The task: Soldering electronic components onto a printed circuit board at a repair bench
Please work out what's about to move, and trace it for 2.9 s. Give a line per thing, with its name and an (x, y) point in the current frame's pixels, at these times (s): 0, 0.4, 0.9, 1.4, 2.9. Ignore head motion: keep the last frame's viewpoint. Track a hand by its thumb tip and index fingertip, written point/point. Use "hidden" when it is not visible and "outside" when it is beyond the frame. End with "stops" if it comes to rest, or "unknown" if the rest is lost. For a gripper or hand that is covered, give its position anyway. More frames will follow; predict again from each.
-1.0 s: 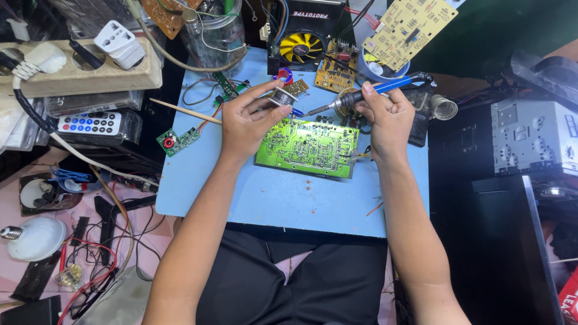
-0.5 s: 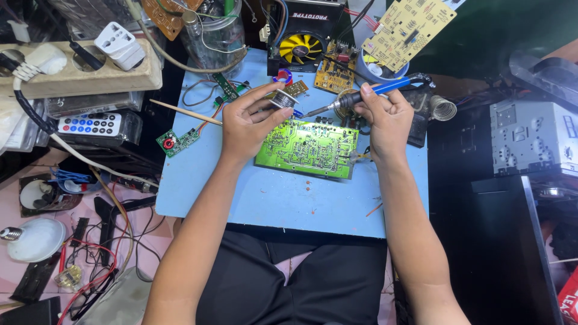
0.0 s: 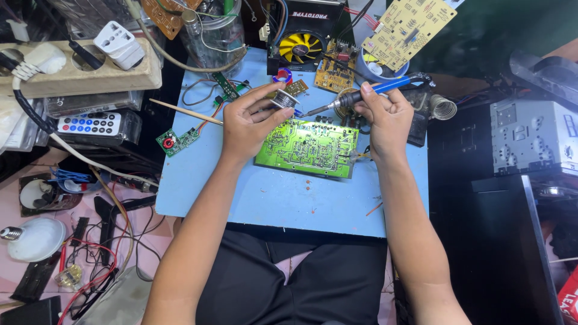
solder wire spool: (284, 100) (284, 101) (285, 101) (278, 95) (267, 93)
left hand: (295, 112)/(281, 86) (294, 112)/(280, 86) (294, 113)/(282, 87) (287, 108)/(273, 82) (270, 99)/(260, 78)
right hand: (364, 84)/(367, 85) (365, 84)/(367, 86) (366, 84)/(367, 86) (360, 85)/(366, 88) (366, 91)/(372, 99)

